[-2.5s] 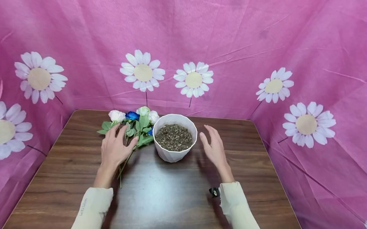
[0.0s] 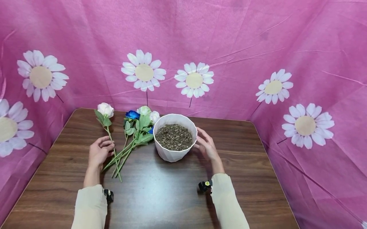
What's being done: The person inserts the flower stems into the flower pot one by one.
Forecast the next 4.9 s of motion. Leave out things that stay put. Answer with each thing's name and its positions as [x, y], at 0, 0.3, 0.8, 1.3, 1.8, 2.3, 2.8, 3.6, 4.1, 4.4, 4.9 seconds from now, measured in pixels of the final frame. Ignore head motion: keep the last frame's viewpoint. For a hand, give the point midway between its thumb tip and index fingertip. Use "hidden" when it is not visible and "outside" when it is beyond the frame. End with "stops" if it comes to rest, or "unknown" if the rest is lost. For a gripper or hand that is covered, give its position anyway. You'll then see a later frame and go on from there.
pale pink rose: [110, 136] [105, 131] [90, 124] [75, 115] [88, 114] [92, 110] [93, 102] [110, 95] [122, 92] [129, 90] [142, 88]
left hand: [113, 142] [110, 138] [97, 132] [88, 124] [97, 121] [101, 114] [105, 108] [123, 104] [135, 102] [140, 100] [150, 100]

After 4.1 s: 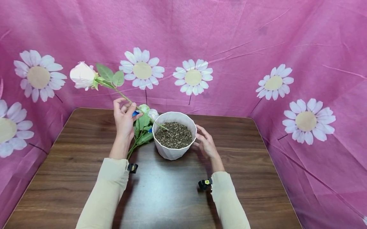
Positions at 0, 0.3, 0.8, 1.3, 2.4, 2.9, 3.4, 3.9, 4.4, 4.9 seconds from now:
pale pink rose: [118, 92] [125, 89] [140, 87] [152, 85] [165, 90] [170, 93] [170, 92] [163, 92] [155, 92] [155, 92]
left hand: [133, 101] [139, 99] [149, 98] [158, 97] [169, 105] [171, 109] [172, 108] [166, 106] [153, 109] [140, 119]

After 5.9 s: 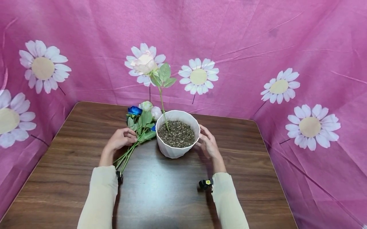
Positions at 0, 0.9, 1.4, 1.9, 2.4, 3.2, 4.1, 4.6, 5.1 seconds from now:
white rose: [139, 134] [140, 132] [139, 129] [136, 126] [134, 120] [126, 112] [121, 103] [117, 98] [124, 91]
left hand: [138, 139] [138, 139] [138, 136] [140, 131] [138, 126] [132, 116] [129, 107] [127, 103] [137, 102]

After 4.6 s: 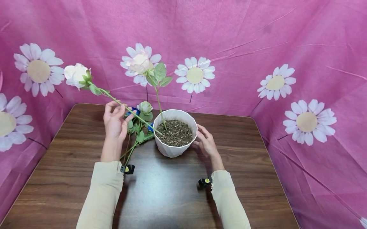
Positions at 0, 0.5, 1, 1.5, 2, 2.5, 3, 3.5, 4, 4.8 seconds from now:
white rose: [113, 99] [120, 91] [134, 90] [142, 89] [152, 87] [164, 85] [174, 82] [177, 79] [181, 82] [183, 90]
left hand: [123, 103] [133, 102] [147, 103] [155, 103] [162, 100] [171, 99] [177, 96] [180, 91] [183, 95] [185, 103]

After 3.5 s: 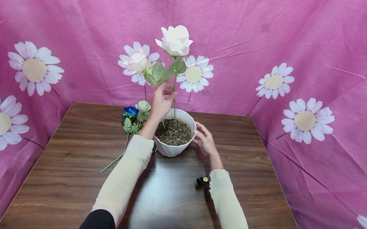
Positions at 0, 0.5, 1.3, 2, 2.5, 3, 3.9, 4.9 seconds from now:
white rose: [175, 78] [180, 81] [182, 89] [182, 88] [176, 86] [174, 82] stops
left hand: [178, 90] [181, 94] [183, 102] [183, 101] [178, 103] [165, 105] [137, 116] [128, 137]

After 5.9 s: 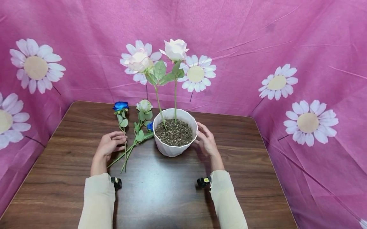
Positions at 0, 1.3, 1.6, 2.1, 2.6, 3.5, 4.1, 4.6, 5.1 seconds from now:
blue rose: [124, 131] [112, 119] [111, 116] [109, 107] [113, 101] [134, 92] [163, 93] [173, 95] [185, 95]
left hand: [127, 137] [120, 123] [120, 120] [120, 111] [123, 103] [147, 104] [169, 107] [176, 107] [185, 108]

